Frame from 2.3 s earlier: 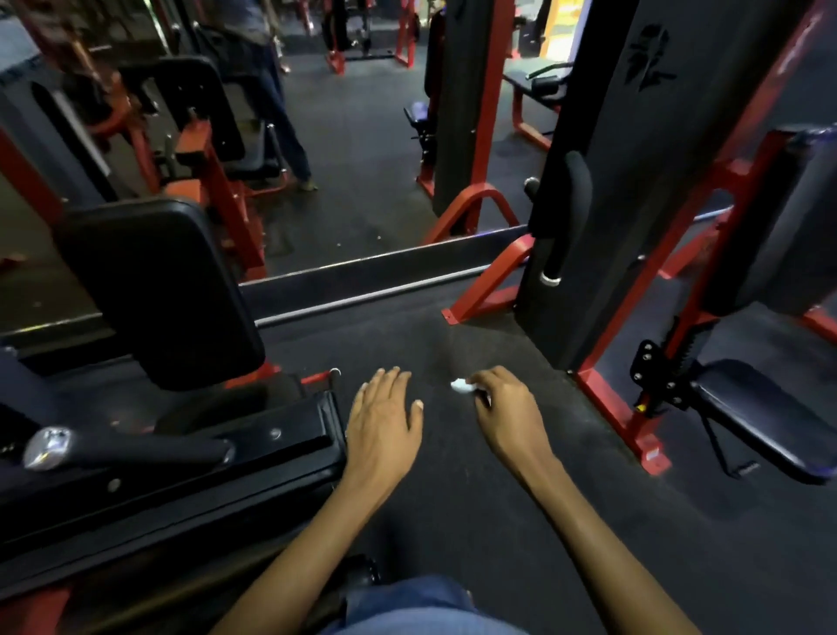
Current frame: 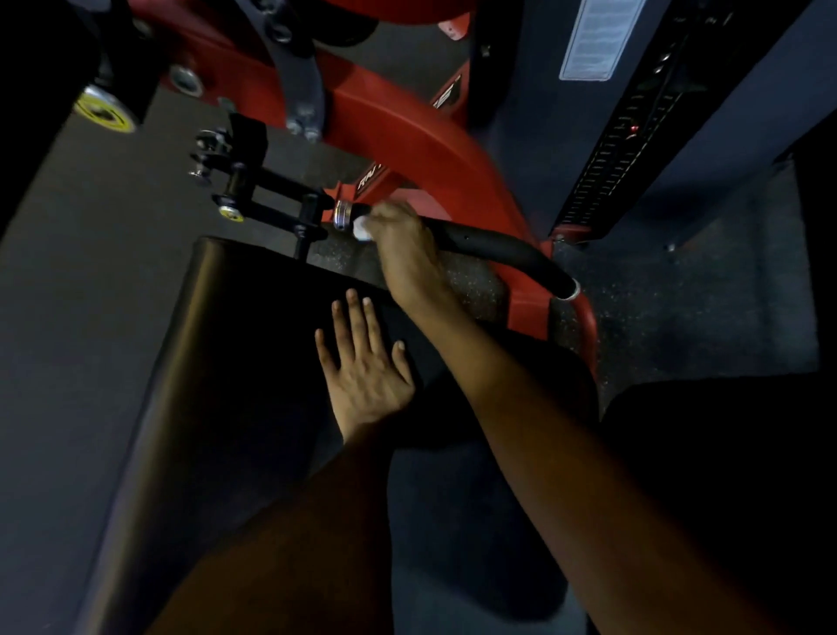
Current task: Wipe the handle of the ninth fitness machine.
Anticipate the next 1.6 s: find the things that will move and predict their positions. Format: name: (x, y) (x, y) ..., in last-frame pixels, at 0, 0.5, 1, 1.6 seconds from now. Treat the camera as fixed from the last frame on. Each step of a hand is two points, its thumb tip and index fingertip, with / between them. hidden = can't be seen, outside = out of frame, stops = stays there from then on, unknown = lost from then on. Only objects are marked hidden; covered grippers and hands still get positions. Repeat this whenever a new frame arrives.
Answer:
small white wipe: hidden hidden (359, 214) (418, 228)

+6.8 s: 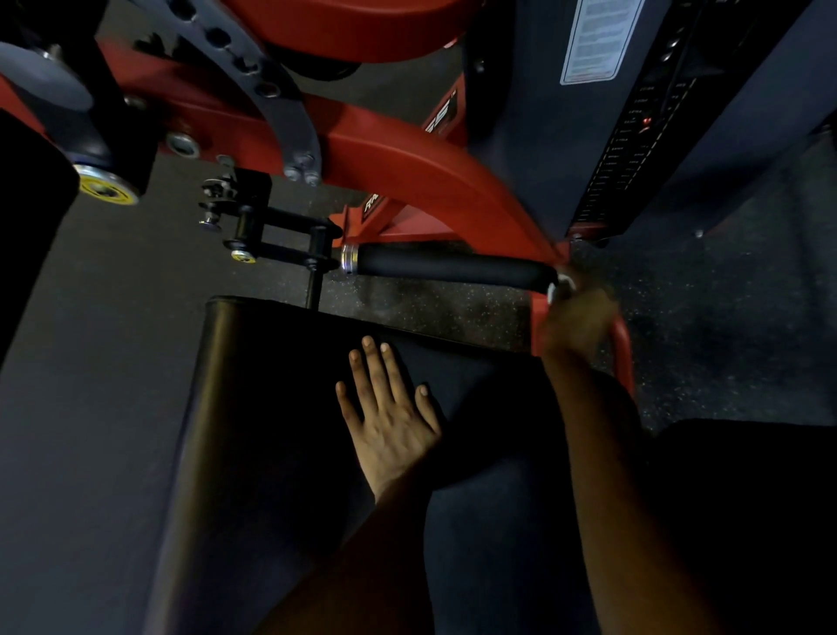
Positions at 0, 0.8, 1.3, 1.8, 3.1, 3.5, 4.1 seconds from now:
small white wipe: hidden hidden hidden (454, 294) (342, 269) (374, 229) (372, 251)

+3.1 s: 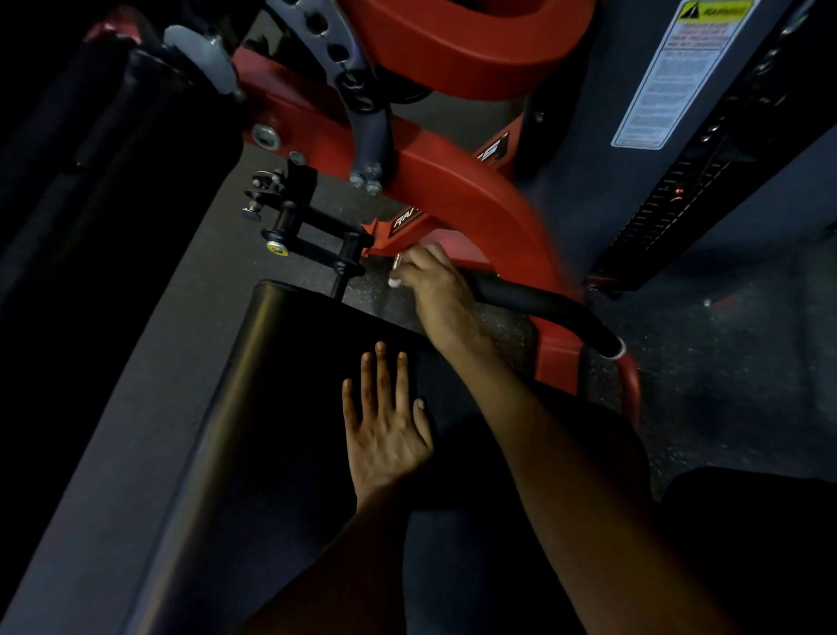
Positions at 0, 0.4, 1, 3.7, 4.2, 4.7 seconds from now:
small white wipe: (395, 275) (432, 243) (423, 263) hidden hidden (551, 356)
right hand: (426, 286)/(413, 285) (450, 260)/(433, 246) (436, 303)/(425, 295) unknown

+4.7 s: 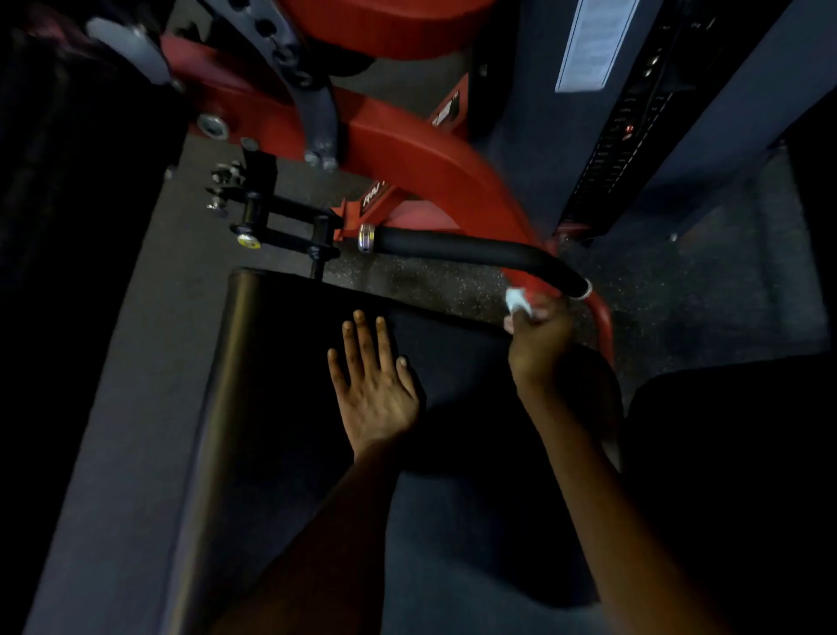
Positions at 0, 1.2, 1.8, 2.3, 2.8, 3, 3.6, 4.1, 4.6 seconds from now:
small white wipe: (518, 301) outside outside outside outside outside outside outside outside
left hand: (398, 360)/(373, 325) outside outside outside outside outside outside outside outside
right hand: (517, 306)/(518, 292) outside outside outside outside outside outside outside outside

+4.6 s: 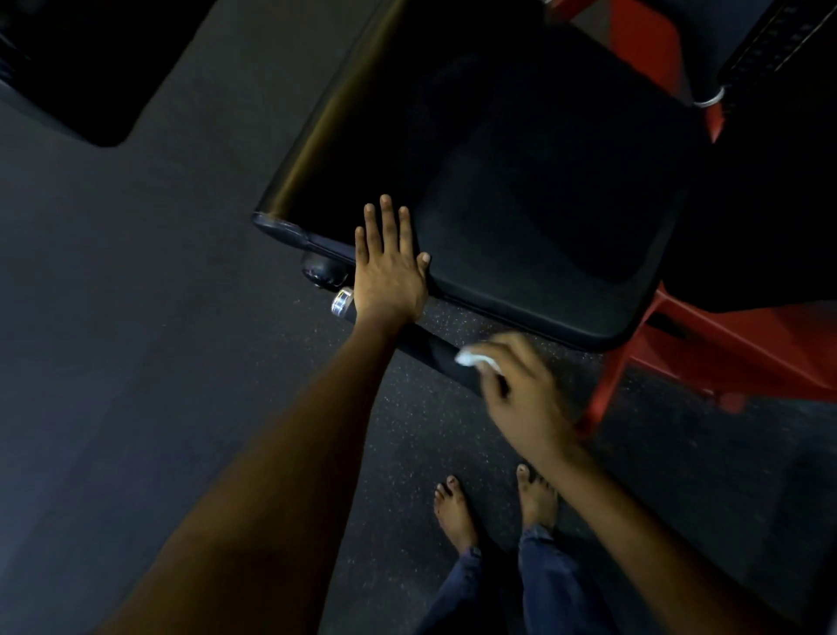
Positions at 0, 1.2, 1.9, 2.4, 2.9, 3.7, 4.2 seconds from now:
small white wipe: (476, 359) (500, 383) (533, 390) (536, 411) (490, 390) (451, 372) (478, 388)
left hand: (420, 247)/(392, 204) (446, 345)/(436, 337) (381, 238)/(378, 194) (385, 241)/(379, 196) (380, 239)/(378, 200) (436, 354)/(428, 326) (438, 352)/(427, 328)
right hand: (483, 368)/(469, 357) (517, 401)/(496, 379) (531, 384)/(535, 382) (535, 425)/(534, 405) (497, 408)/(486, 390) (468, 399)/(455, 378) (494, 404)/(477, 384)

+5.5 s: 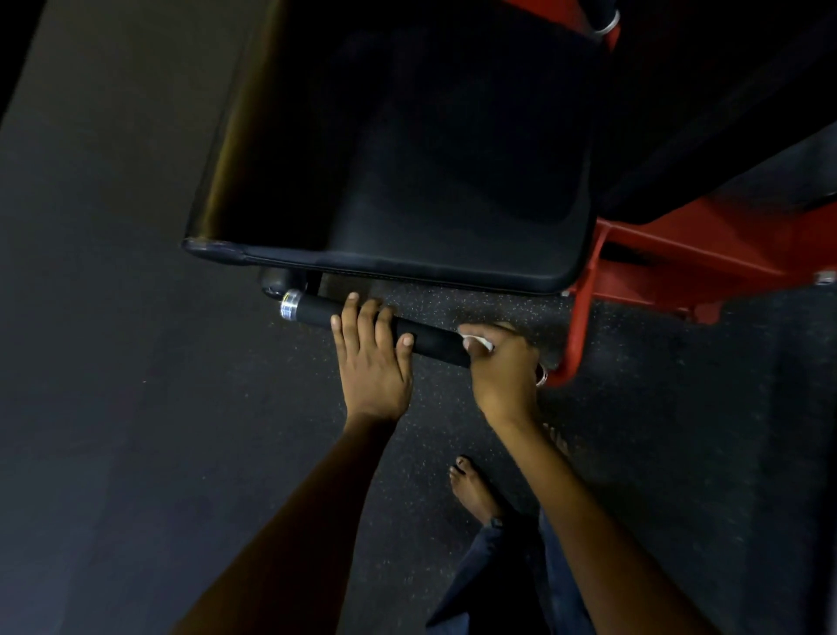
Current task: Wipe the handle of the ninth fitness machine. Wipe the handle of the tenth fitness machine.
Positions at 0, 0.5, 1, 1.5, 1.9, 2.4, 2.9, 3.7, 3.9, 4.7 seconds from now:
small white wipe: (479, 342) (449, 338) (461, 336) (519, 353) (523, 350) (503, 232) hidden hidden hidden hidden
left hand: (401, 325)/(383, 310) (401, 325)/(384, 310) (400, 325)/(384, 311) (400, 327)/(385, 310) (402, 326)/(380, 307) (414, 227)/(381, 193) unknown
right hand: (490, 343)/(482, 328) (460, 329)/(443, 312) (469, 348)/(459, 326) (525, 361)/(528, 347) (534, 352)/(535, 344) (515, 223)/(504, 198) unknown

